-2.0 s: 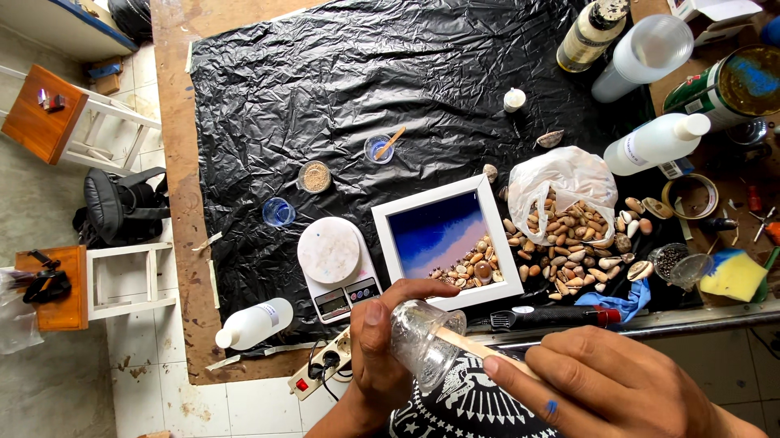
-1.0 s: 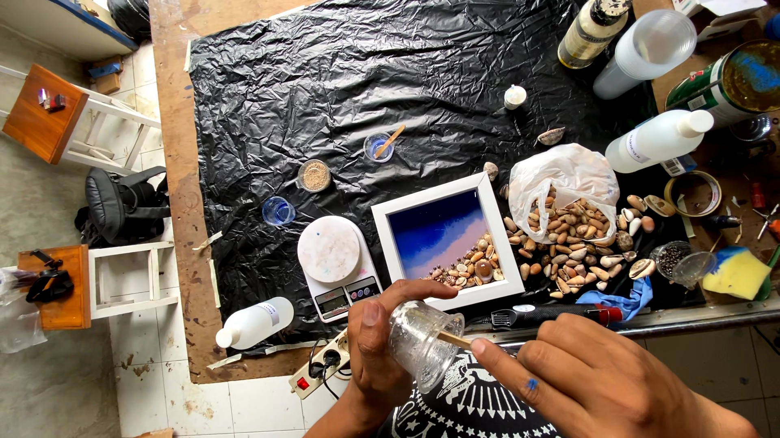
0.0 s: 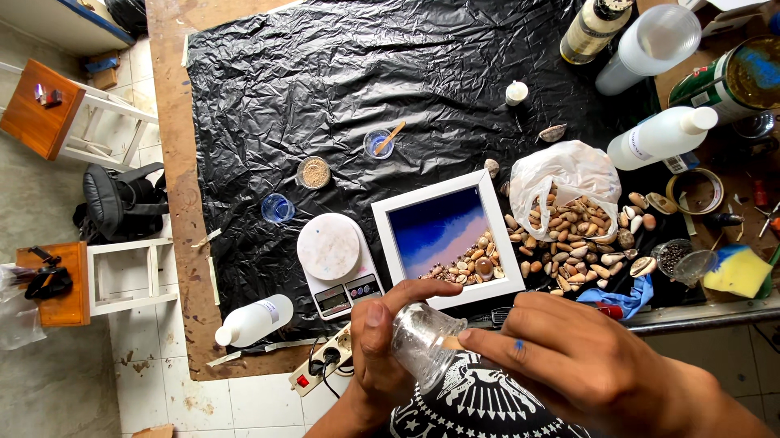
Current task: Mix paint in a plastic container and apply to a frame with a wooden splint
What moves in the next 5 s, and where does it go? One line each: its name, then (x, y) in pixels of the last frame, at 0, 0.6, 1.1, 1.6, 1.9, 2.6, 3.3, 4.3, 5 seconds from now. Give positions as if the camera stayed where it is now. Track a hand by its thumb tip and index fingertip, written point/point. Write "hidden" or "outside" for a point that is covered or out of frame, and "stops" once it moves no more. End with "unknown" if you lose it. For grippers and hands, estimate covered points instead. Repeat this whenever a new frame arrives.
clear plastic cup: (427, 344) (415, 341) (414, 338) (424, 329) (422, 318) (418, 349) (419, 346) (316, 299) (312, 304)
wooden stirring stick: (455, 343) (447, 338) (427, 343) (447, 327) (436, 314) (440, 349) (437, 346) (454, 256) (428, 269)
left hand: (379, 309)/(458, 296) (363, 298)/(449, 296) (355, 294)/(443, 285) (367, 313)/(438, 276) (362, 306)/(428, 261) (353, 302)/(446, 291) (355, 304)/(445, 284) (276, 280)/(334, 245) (275, 286)/(327, 251)
right hand: (498, 368)/(461, 336) (495, 379)/(465, 346) (465, 377)/(448, 344) (477, 373)/(466, 338) (476, 352)/(458, 317) (484, 383)/(461, 352) (478, 378)/(458, 348) (476, 253)/(467, 249) (431, 260)/(428, 261)

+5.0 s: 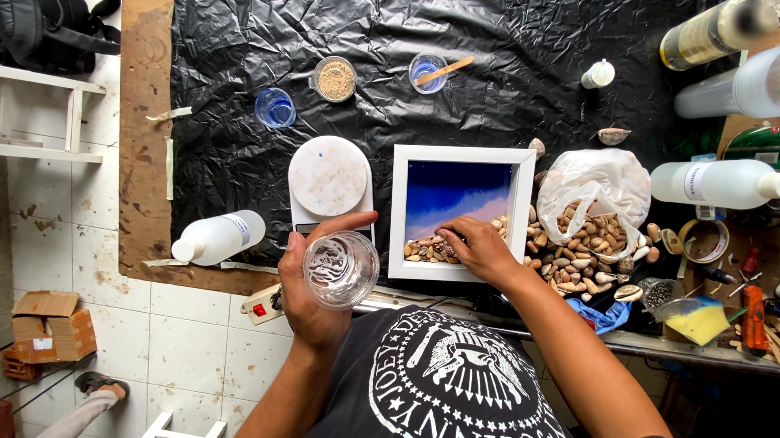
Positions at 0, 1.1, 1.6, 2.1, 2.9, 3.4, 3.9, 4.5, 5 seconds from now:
right hand: (444, 230)/(437, 229) (445, 230)/(440, 230) (446, 229)/(440, 230) (442, 229)/(436, 230) (445, 228)/(440, 230) (451, 228)/(447, 229) (451, 228)/(447, 229) (455, 229)/(452, 229) (458, 227)/(453, 228)

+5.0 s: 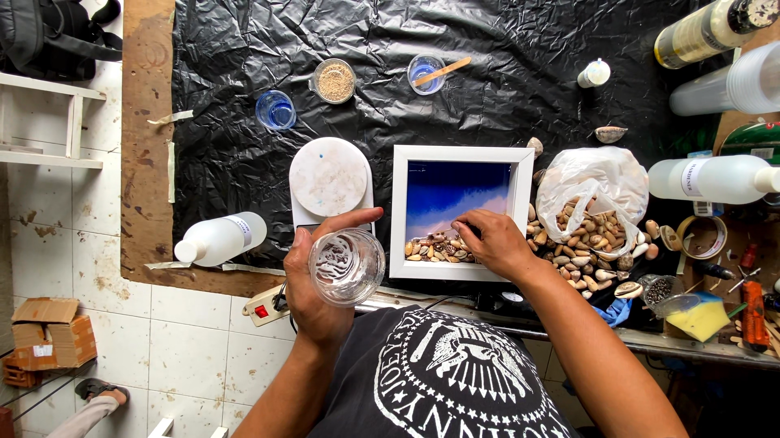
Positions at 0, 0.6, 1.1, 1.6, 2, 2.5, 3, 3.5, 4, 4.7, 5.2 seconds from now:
wooden stirring stick: (447, 231) (453, 231) (454, 228) (458, 230) (462, 228) (466, 231) (470, 232) (475, 230) (480, 230) (487, 226) (489, 226)
right hand: (459, 225)/(454, 227) (464, 225)/(459, 227) (467, 222)/(462, 224) (473, 221)/(466, 224) (475, 222)/(470, 222) (479, 226)/(473, 226) (482, 228)/(478, 228) (487, 229)/(483, 228) (490, 226)/(487, 225) (498, 223)/(494, 221) (502, 225)/(497, 223)

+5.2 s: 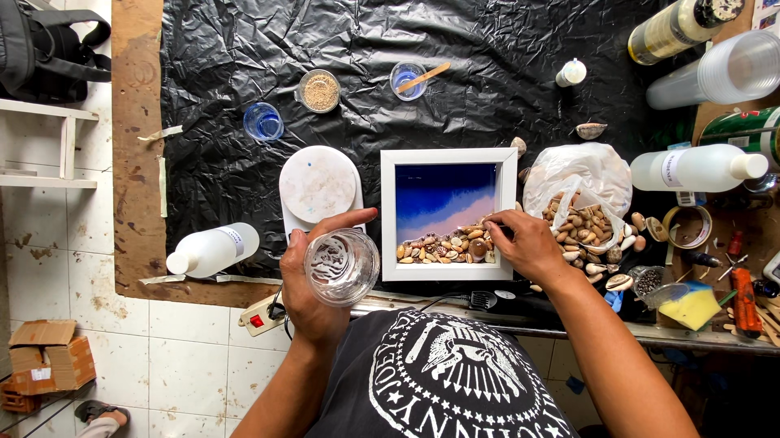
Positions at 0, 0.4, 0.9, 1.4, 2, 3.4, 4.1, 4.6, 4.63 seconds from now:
clear plastic cup: (341, 266) (342, 266) (338, 266) (377, 243) (437, 257) (435, 300) (446, 317) (450, 329) (449, 328)
wooden stirring stick: (478, 225) (479, 223) (480, 222) (497, 218) (491, 272) (522, 329) (498, 332) (481, 338) (480, 338)
left hand: (300, 238)/(371, 207) (301, 239)/(372, 207) (298, 238)/(370, 206) (340, 222)/(391, 217) (408, 226)/(438, 242) (398, 264)/(440, 274) (413, 270)/(456, 288) (416, 282)/(461, 300) (413, 282)/(461, 300)
right hand: (490, 224)/(485, 222) (490, 218)/(486, 217) (491, 213)/(489, 216) (510, 215)/(508, 214) (529, 308)/(525, 286) (573, 366)/(561, 336) (556, 386)/(535, 349) (517, 367)/(504, 338) (520, 370)/(507, 338)

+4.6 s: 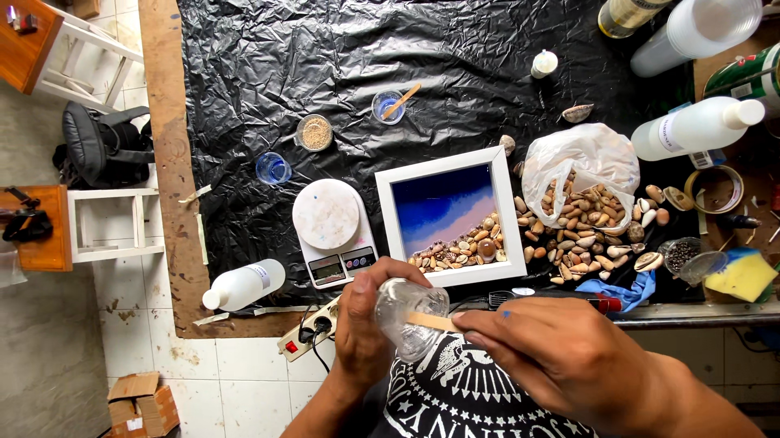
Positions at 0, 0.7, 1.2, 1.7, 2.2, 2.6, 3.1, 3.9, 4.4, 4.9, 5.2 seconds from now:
clear plastic cup: (412, 318) (410, 331) (415, 346) (415, 347) (415, 349) (418, 351) (418, 339) (419, 334) (425, 328) (424, 325) (424, 333)
wooden stirring stick: (439, 322) (437, 319) (437, 347) (427, 353) (437, 348) (438, 350) (440, 328) (451, 339) (442, 315) (451, 317) (443, 320)
left hand: (367, 278)/(428, 292) (351, 297)/(424, 293) (353, 302)/(437, 301) (354, 302)/(437, 305) (353, 307)/(433, 305) (353, 309)/(437, 308) (358, 299)/(433, 292) (364, 291)/(442, 301) (368, 287)/(444, 296) (366, 293)/(436, 287) (365, 294)/(443, 301)
right hand: (481, 348)/(462, 319) (471, 366)/(471, 330) (477, 394)/(475, 354) (466, 397)/(457, 361) (474, 394)/(470, 349) (472, 394)/(464, 357) (480, 369)/(472, 335) (484, 377)/(479, 342) (476, 350)/(469, 322) (488, 354)/(480, 323) (479, 351)/(473, 324)

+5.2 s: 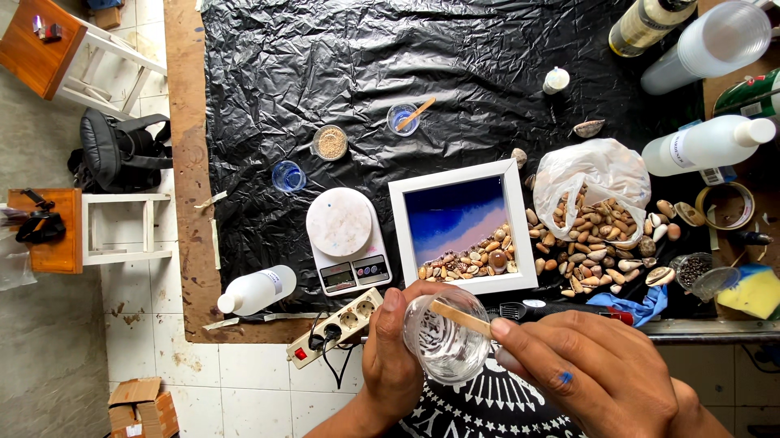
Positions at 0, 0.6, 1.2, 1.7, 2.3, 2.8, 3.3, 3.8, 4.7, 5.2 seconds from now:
clear plastic cup: (446, 333) (445, 335) (437, 325) (457, 347) (445, 352) (446, 361) (435, 357) (444, 360) (447, 369) (446, 380)
wooden stirring stick: (467, 320) (486, 328) (462, 311) (488, 329) (493, 340) (490, 379) (481, 338) (496, 342) (490, 363) (496, 384)
left hand: (389, 293)/(463, 303) (392, 305)/(458, 299) (388, 284)/(453, 297) (412, 299)/(471, 313) (396, 314)/(462, 314) (391, 325)/(459, 312) (378, 314)/(453, 314) (384, 318)/(458, 316) (393, 331)/(458, 328) (386, 355)/(457, 332)
right hand: (502, 351)/(498, 323) (535, 359)/(528, 332) (487, 354)/(482, 320) (528, 356)/(525, 325) (546, 372)/(543, 351) (540, 385)/(527, 374) (500, 354)/(527, 353) (528, 372)/(552, 356) (527, 370)/(541, 364) (524, 380)/(514, 376)

